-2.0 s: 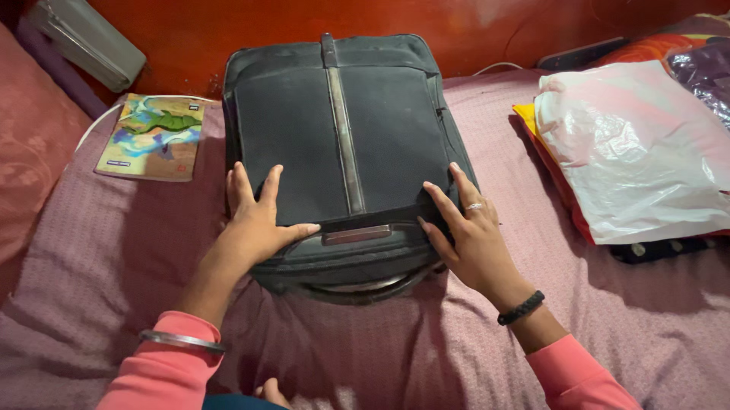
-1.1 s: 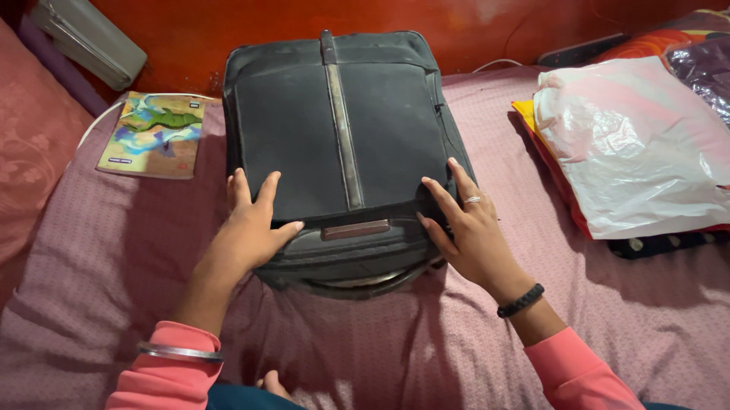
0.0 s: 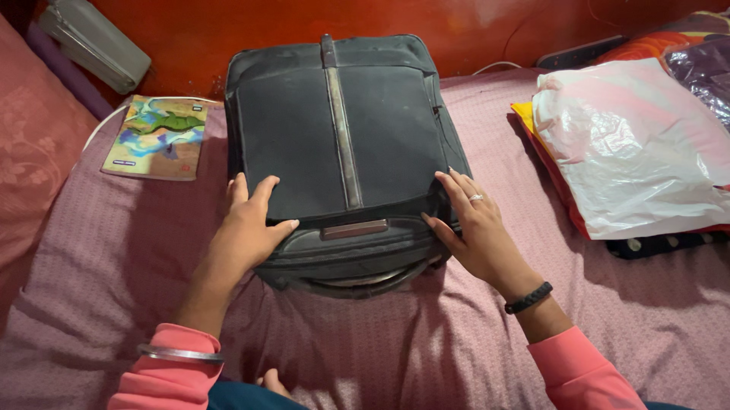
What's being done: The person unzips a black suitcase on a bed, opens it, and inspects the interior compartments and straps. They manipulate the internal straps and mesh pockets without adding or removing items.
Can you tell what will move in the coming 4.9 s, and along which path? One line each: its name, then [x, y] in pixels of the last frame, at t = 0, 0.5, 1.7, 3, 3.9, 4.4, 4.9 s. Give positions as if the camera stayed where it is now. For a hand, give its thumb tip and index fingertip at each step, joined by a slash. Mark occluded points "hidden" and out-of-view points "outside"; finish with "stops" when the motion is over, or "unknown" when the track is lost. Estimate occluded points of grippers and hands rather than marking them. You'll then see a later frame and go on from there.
left hand: [295, 224]/[274, 176] [294, 226]/[274, 174] [304, 226]/[241, 168] [283, 223]/[225, 204] [383, 225]/[360, 176] [467, 189]/[448, 150] [463, 199]/[447, 163]
right hand: [431, 222]/[443, 173] [430, 221]/[443, 172] [434, 223]/[446, 176] [445, 259]/[452, 219] [473, 232]/[471, 211] [504, 214]/[510, 193] [533, 200]/[545, 180]

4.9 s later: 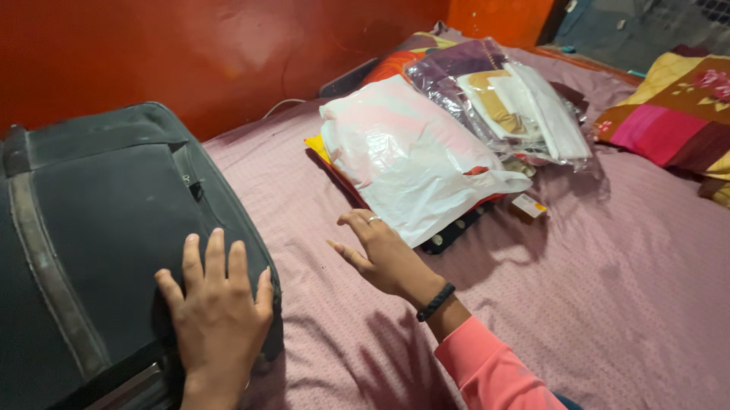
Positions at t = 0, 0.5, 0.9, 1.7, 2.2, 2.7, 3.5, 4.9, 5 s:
left hand: [268, 275]/[235, 243] [270, 274]/[240, 243] [270, 276]/[238, 245] [273, 274]/[243, 239] [273, 276]/[244, 240] [273, 276]/[243, 240] [273, 274]/[244, 241] [229, 298]/[194, 247] [225, 302]/[191, 249]
right hand: [335, 248]/[341, 223] [333, 255]/[337, 229] [332, 254]/[335, 227] [317, 269]/[320, 240] [297, 296]/[293, 263] [301, 291]/[300, 256] [299, 291]/[298, 258] [290, 315]/[286, 264] [291, 312]/[285, 262]

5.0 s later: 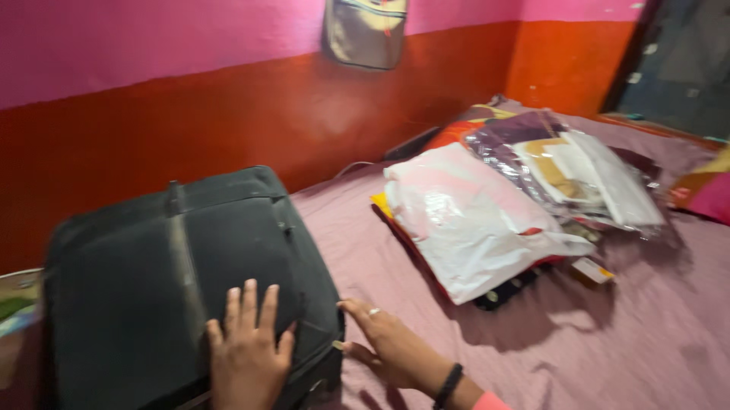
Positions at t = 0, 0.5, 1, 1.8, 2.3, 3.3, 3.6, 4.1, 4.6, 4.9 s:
black suitcase: [192, 298] [192, 298] [192, 298] [192, 298] [192, 298] [159, 340] [157, 340] [145, 340] [125, 352] [127, 354]
left hand: [289, 332]/[270, 282] [288, 331]/[269, 283] [290, 330]/[270, 282] [292, 328]/[272, 279] [288, 332]/[274, 286] [152, 378]/[88, 344] [122, 369]/[59, 379] outside outside outside
right hand: [343, 348]/[342, 302] [344, 345]/[346, 301] [344, 345]/[345, 299] [344, 345]/[345, 298] [318, 351]/[318, 303] [304, 353]/[312, 326] [308, 345]/[320, 337] [297, 342]/[302, 325] [242, 372]/[245, 343] outside/[183, 392]

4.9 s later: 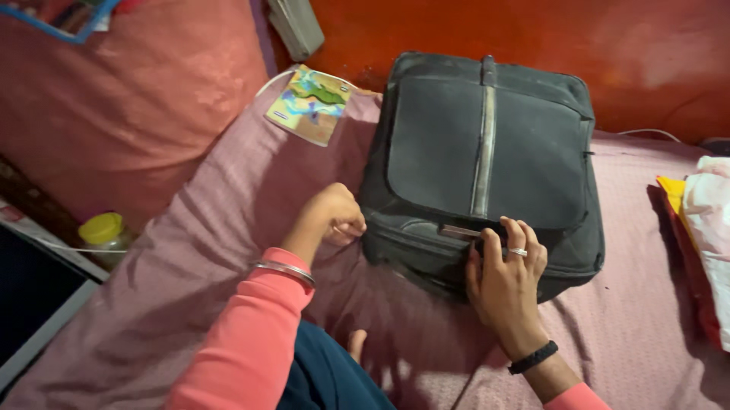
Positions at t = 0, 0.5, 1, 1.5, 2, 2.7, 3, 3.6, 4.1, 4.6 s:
left hand: [363, 228]/[359, 222] [358, 224]/[359, 204] [358, 221]/[360, 223] [356, 227]/[355, 221] [356, 230]/[352, 233] [348, 231]/[349, 229] [357, 217]/[359, 213] [397, 243]/[397, 235] [394, 240]/[393, 244] [392, 229]/[396, 232]
right hand: [473, 253]/[484, 228] [447, 263]/[453, 235] [426, 263]/[437, 233] [428, 268]/[435, 234] [430, 272]/[437, 235] [430, 272]/[435, 236] [429, 272]/[436, 234] [427, 274]/[433, 238] [392, 262]/[405, 246] [401, 254]/[407, 250]

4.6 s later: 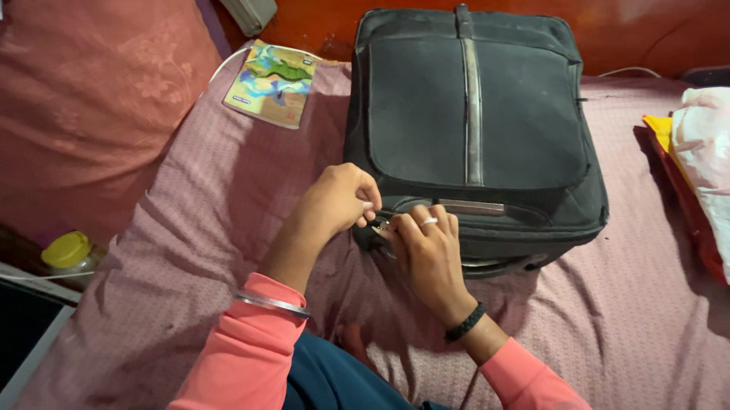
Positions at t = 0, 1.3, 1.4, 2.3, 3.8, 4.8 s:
black suitcase: [472, 139] [471, 135] [473, 135] [482, 134] [490, 141] [495, 132]
left hand: [373, 204]/[377, 206] [381, 219]/[379, 205] [376, 213]/[380, 204] [438, 231]/[446, 219] [495, 232]/[499, 233] [536, 225]/[549, 217]
right hand: [386, 230]/[392, 224] [420, 228]/[427, 231] [425, 226]/[436, 229] [461, 241]/[466, 237] [547, 239]/[553, 244] [577, 235]/[594, 239]

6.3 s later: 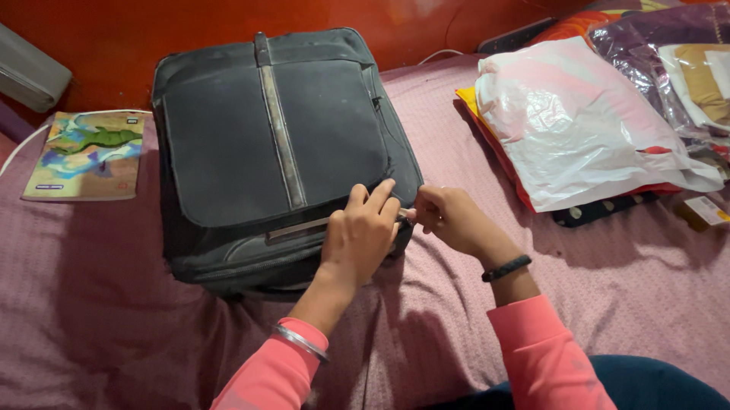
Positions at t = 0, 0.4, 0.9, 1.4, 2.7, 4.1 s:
left hand: [395, 225]/[388, 206] [393, 220]/[392, 214] [396, 219]/[395, 211] [404, 216]/[398, 217] [413, 223]/[411, 220] [422, 222]/[403, 174]
right hand: [406, 214]/[432, 217] [436, 217]/[429, 211] [414, 222]/[416, 218] [425, 204]/[425, 209] [428, 176]/[427, 181] [437, 192]/[433, 189]

